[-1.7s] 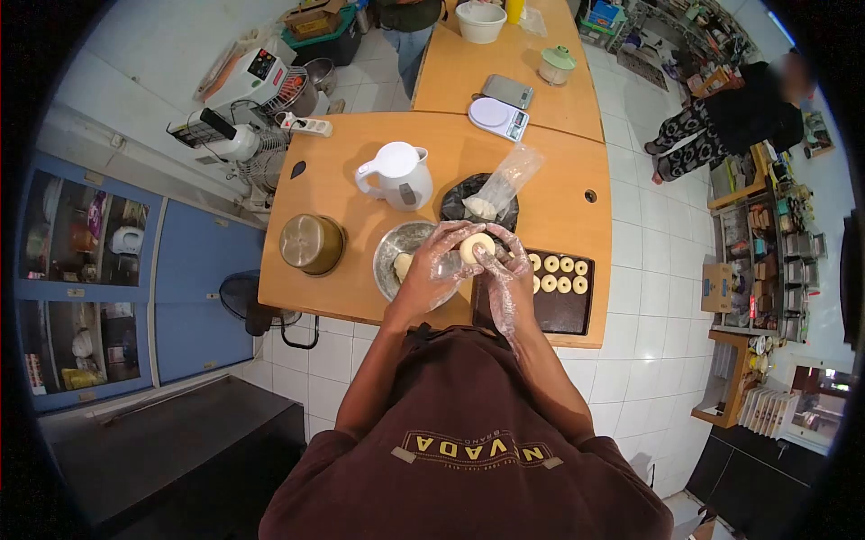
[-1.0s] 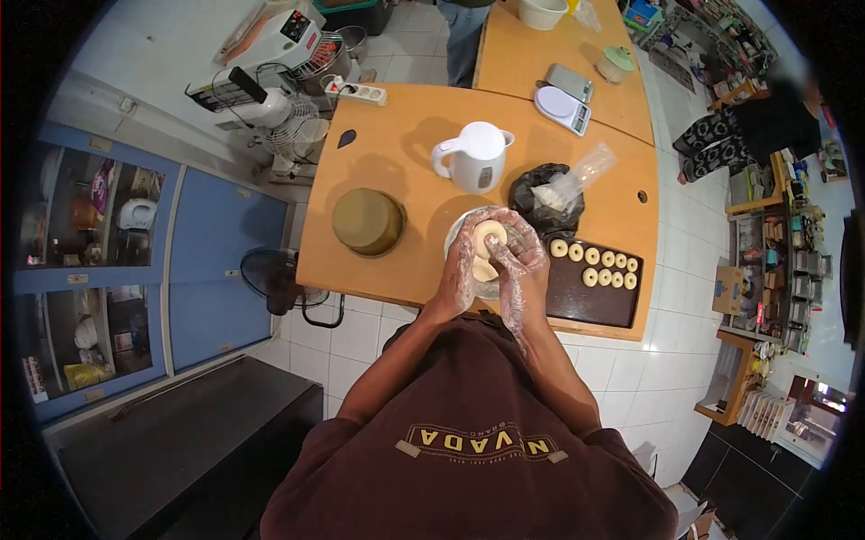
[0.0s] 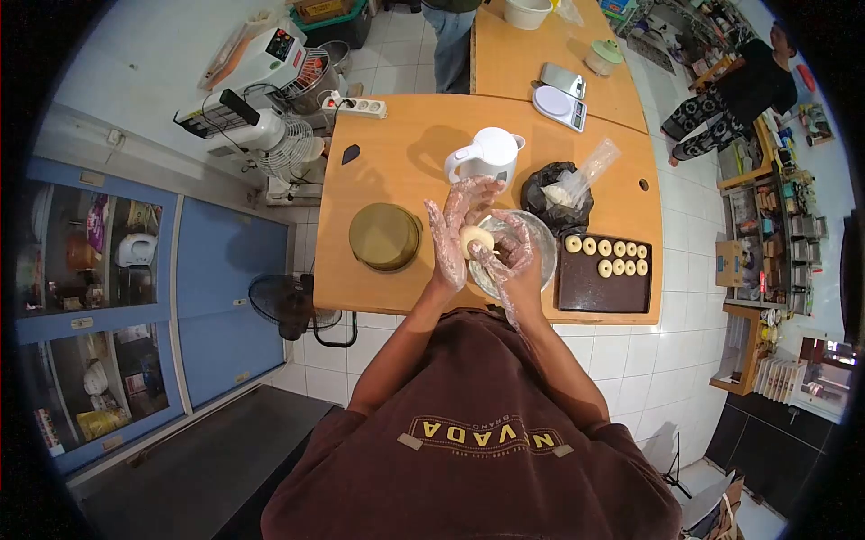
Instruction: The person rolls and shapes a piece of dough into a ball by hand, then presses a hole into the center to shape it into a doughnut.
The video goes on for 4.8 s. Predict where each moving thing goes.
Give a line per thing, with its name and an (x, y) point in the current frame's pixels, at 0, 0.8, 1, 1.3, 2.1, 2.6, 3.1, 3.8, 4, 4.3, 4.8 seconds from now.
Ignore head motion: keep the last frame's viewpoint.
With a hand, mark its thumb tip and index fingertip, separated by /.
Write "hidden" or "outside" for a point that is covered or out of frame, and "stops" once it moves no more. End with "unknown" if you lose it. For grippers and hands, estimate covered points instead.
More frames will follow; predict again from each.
pale dough ring: (476, 243) (472, 244) (472, 249) (469, 233) (444, 244) (464, 240) (495, 252) (556, 256) (584, 246) (597, 243) (605, 257)
left hand: (423, 202)/(487, 182) (392, 201)/(448, 162) (394, 191)/(449, 161) (402, 210)/(457, 173) (365, 225)/(415, 178) (405, 222)/(464, 190) (445, 228)/(502, 211) (543, 232)/(571, 229) (588, 238)/(585, 217) (588, 261)/(582, 230) (593, 271)/(595, 243)
right hand: (473, 247)/(491, 214) (468, 251)/(484, 219) (467, 255)/(478, 220) (465, 238)/(481, 208) (443, 251)/(452, 219) (463, 245)/(472, 219) (495, 255)/(510, 225) (556, 259)/(565, 227) (581, 251)/(588, 222) (599, 247)/(606, 219) (610, 260)/(616, 235)

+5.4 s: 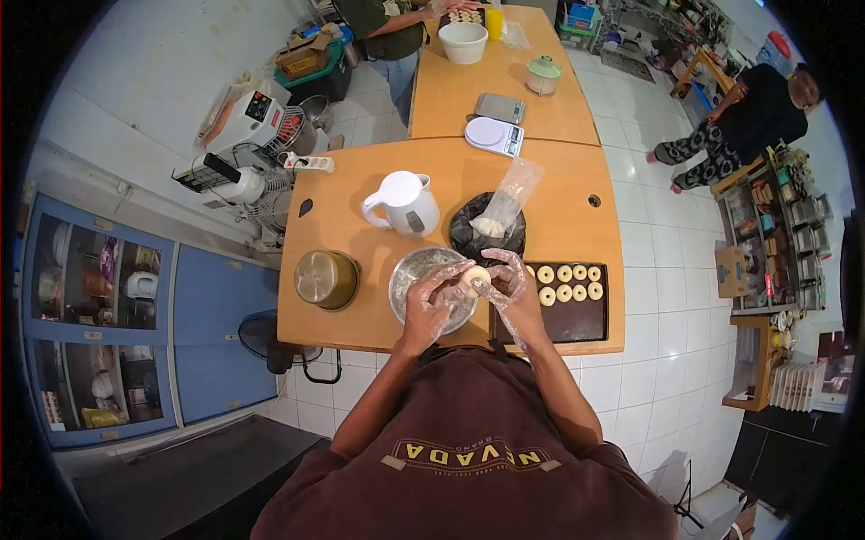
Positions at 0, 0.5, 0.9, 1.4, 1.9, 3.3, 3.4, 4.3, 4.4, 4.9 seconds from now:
pale dough ring: (476, 281) (477, 272) (477, 269) (473, 273) (472, 274) (471, 277) (472, 278) (478, 273) (472, 281) (452, 296)
left hand: (465, 293)/(464, 263) (467, 289)/(463, 256) (474, 293)/(467, 253) (472, 295)/(464, 258) (468, 296)/(462, 257) (462, 296)/(454, 259) (461, 295)/(455, 259) (472, 301)/(461, 252) (453, 299)/(454, 245) (398, 270)/(436, 219)
right hand: (474, 284)/(483, 256) (477, 275)/(488, 245) (476, 272)/(488, 245) (470, 278)/(480, 249) (469, 277)/(479, 247) (471, 282)/(481, 252) (471, 282)/(480, 252) (476, 278)/(489, 256) (472, 284)/(484, 261) (450, 300)/(460, 271)

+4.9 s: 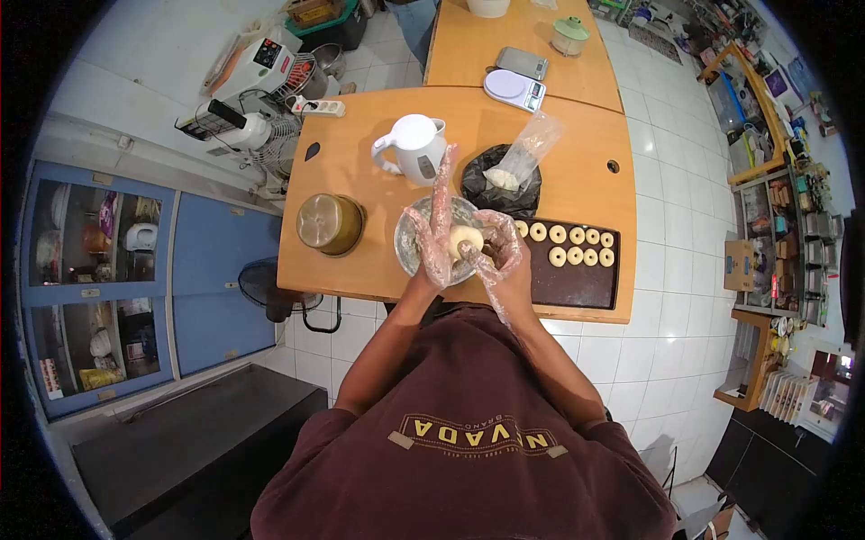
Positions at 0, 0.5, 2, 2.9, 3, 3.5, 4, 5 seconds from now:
pale dough ring: (465, 242) (477, 215) (455, 234) (455, 242) (456, 242) (455, 252) (466, 237) (490, 220)
left hand: (408, 208)/(453, 159) (407, 215)/(458, 158) (365, 206)/(422, 154) (371, 193)/(434, 151) (373, 196)/(437, 154) (382, 193)/(443, 157) (417, 200)/(469, 166) (473, 229)/(478, 203)
right hand: (461, 247)/(475, 216) (473, 221)/(490, 194) (453, 243)/(465, 207) (452, 248)/(459, 217) (452, 248)/(459, 215) (453, 256)/(457, 220) (460, 248)/(472, 207) (484, 230)/(506, 195)

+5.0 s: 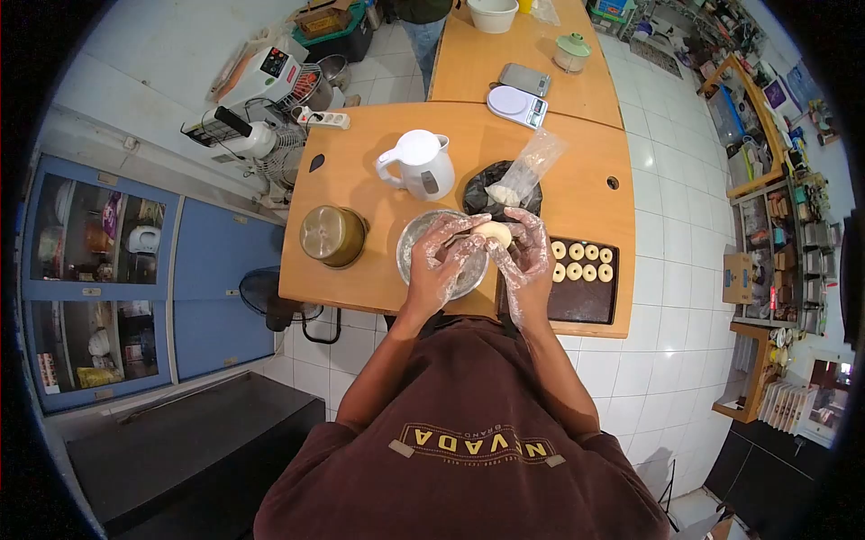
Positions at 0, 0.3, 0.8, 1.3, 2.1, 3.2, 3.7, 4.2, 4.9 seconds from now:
left hand: (476, 245)/(481, 220) (476, 241)/(477, 217) (476, 241)/(471, 213) (477, 245)/(471, 208) (481, 239)/(477, 197) (477, 240)/(475, 207) (472, 250)/(472, 211) stops
right hand: (486, 246)/(508, 212) (480, 246)/(496, 210) (485, 242)/(505, 204) (480, 244)/(493, 210) (480, 241)/(493, 207) (479, 247)/(491, 215) (476, 250)/(488, 225) (483, 245)/(490, 222) (479, 245)/(483, 227)

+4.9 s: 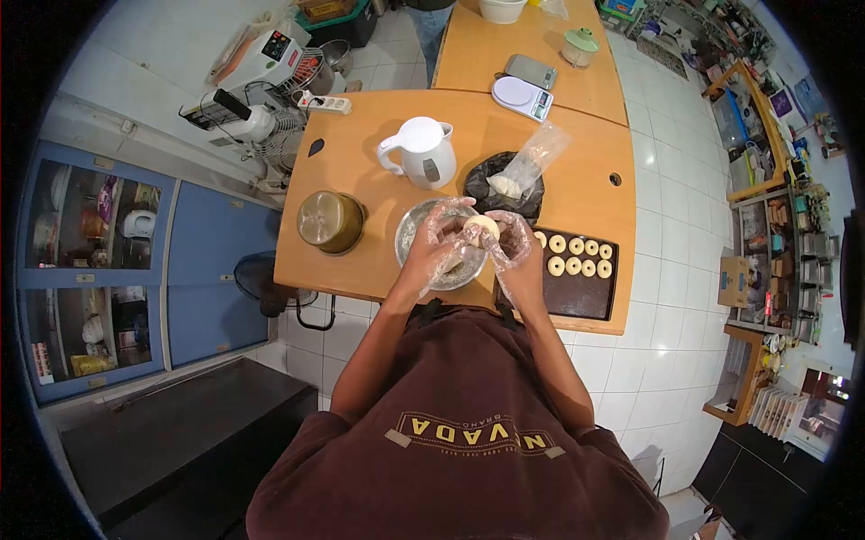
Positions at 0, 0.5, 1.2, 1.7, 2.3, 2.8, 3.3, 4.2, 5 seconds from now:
left hand: (474, 233)/(473, 202) (474, 238)/(476, 215) (475, 235)/(479, 210) (485, 239)/(487, 215) (490, 241)/(488, 216) (485, 247)/(489, 217) (480, 251)/(482, 221) (475, 249)/(478, 220) (471, 249)/(470, 216)
right hand: (482, 236)/(487, 218) (487, 235)/(493, 219) (490, 232)/(493, 215) (492, 237)/(494, 221) (497, 239)/(499, 223) (495, 240)/(499, 224) (489, 246)/(493, 229) stops

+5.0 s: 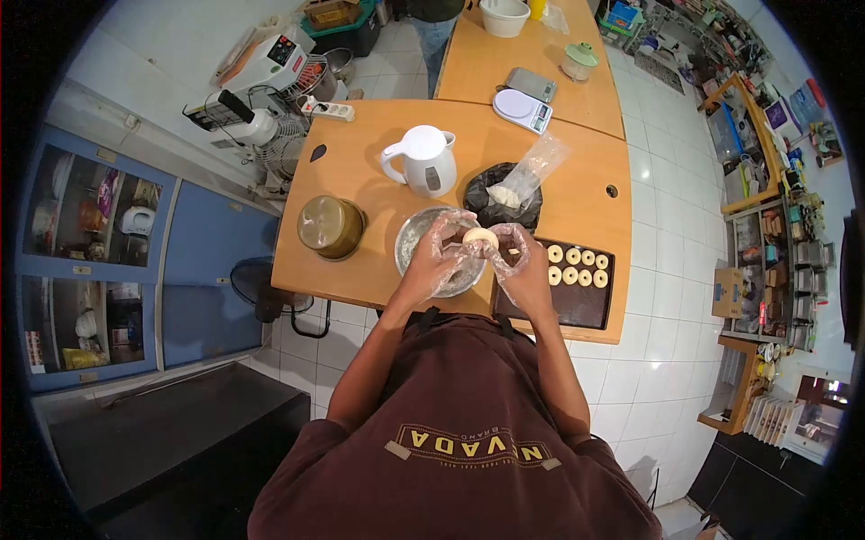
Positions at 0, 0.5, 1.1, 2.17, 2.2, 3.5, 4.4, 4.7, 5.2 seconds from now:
left hand: (474, 252)/(474, 220) (478, 245)/(479, 224) (486, 250)/(487, 221) (482, 245)/(486, 227) (480, 245)/(486, 227) (486, 256)/(489, 225) (476, 257)/(481, 236) stops
right hand: (485, 249)/(490, 235) (489, 248)/(493, 232) (491, 248)/(495, 233) (496, 245)/(499, 233) (496, 244)/(499, 234) (494, 253)/(499, 237) (491, 265)/(496, 244) (491, 267)/(495, 243) (492, 258)/(496, 242)

